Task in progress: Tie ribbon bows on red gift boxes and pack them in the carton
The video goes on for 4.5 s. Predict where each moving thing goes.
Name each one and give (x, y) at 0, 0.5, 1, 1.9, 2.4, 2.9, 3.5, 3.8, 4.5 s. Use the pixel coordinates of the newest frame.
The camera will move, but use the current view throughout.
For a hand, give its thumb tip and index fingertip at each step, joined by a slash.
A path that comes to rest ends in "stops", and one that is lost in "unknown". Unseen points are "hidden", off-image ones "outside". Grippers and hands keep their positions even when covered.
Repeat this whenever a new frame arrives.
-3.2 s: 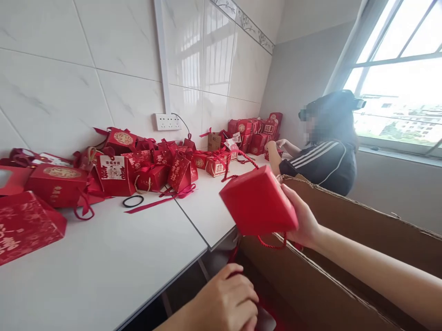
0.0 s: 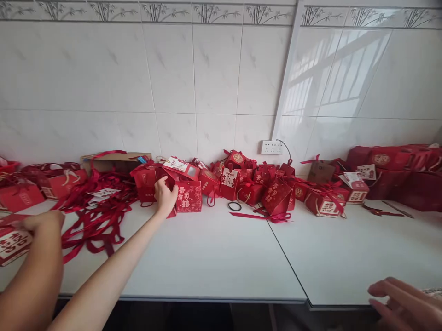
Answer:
wedding-couple gift bag with tan handle: (180, 171) (182, 170) (229, 175) (272, 246) (279, 240) outside hidden hidden hidden
left hand: (176, 184)/(168, 176) (174, 165)/(166, 161) (222, 158)/(219, 157) (286, 212)/(282, 220) (270, 203)/(273, 202) (402, 323)/(416, 326) unknown

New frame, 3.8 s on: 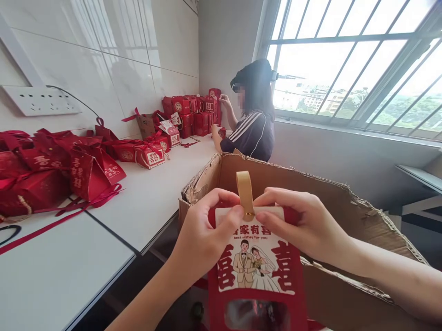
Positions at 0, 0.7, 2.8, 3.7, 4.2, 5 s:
wedding-couple gift bag with tan handle: (255, 271) (283, 191) hidden hidden hidden hidden
red floral gift bag with gold characters: hidden hidden outside (106, 274) (120, 275) (125, 278)
left hand: (242, 206)/(239, 209) (215, 211)/(217, 210) outside (69, 248)/(90, 212) (68, 246)/(90, 207) (70, 250)/(90, 209)
right hand: (256, 213)/(253, 218) (300, 175)/(302, 181) (140, 240)/(146, 241) (92, 253)/(101, 231) (98, 242)/(108, 240) (96, 241)/(116, 240)

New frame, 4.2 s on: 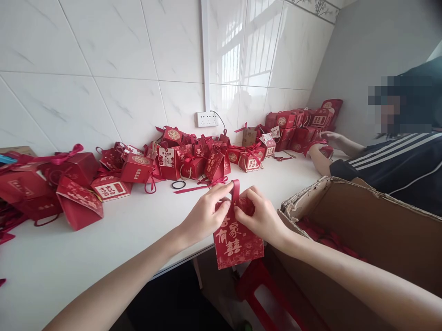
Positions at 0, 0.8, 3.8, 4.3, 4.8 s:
left hand: (229, 200)/(239, 182) (229, 203)/(240, 184) (290, 265)/(301, 273) (285, 277)/(299, 283) (283, 279)/(296, 285)

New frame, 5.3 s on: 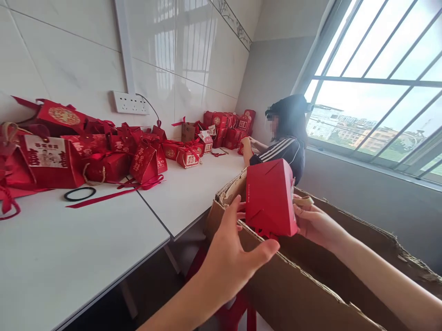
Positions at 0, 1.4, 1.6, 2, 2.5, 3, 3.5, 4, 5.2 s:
red gift box with satin bow: hidden outside outside outside (111, 258) (107, 262) (119, 258) (121, 255) (117, 255)
left hand: (270, 240)/(247, 198) (258, 258)/(253, 223) (253, 256)/(248, 219) outside (77, 280)/(96, 222) (84, 246)/(66, 263) (79, 239)/(85, 242) (77, 236)/(89, 238) (106, 241)/(112, 244)

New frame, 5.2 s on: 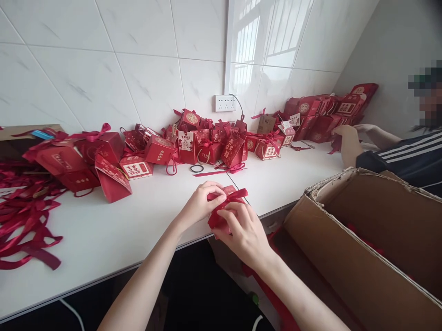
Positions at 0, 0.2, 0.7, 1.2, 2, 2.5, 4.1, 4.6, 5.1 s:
red gift box with satin bow: (225, 208) (227, 207) (227, 208) (229, 212) (228, 212) (228, 211) outside hidden hidden
left hand: (225, 196)/(225, 199) (226, 195)/(226, 199) (227, 200)/(227, 203) (229, 199)/(228, 202) (211, 191)/(204, 202) (212, 194)/(206, 211) (335, 238)/(347, 223) (334, 247)/(343, 225) (247, 187)/(250, 167)
right hand: (217, 223)/(222, 214) (216, 218)/(214, 219) (213, 222)/(209, 222) (251, 196)/(248, 205) (234, 183)/(245, 196) (247, 194)/(250, 206) outside unknown

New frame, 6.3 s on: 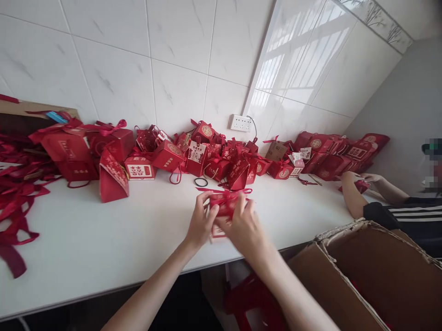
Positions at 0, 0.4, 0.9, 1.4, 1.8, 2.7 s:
red gift box with bow and gold cord: (222, 215) (193, 222) (189, 229) (189, 237) (189, 238) (193, 246)
left hand: (214, 202)/(211, 193) (172, 195)/(173, 200) (180, 204)/(178, 201) (181, 248)/(182, 241) (180, 203)/(165, 214) (170, 230)/(165, 248)
right hand: (212, 217)/(221, 195) (220, 213)/(218, 219) (205, 216)/(212, 231) (206, 214)/(213, 229) (204, 213)/(210, 227) (215, 222)/(218, 237)

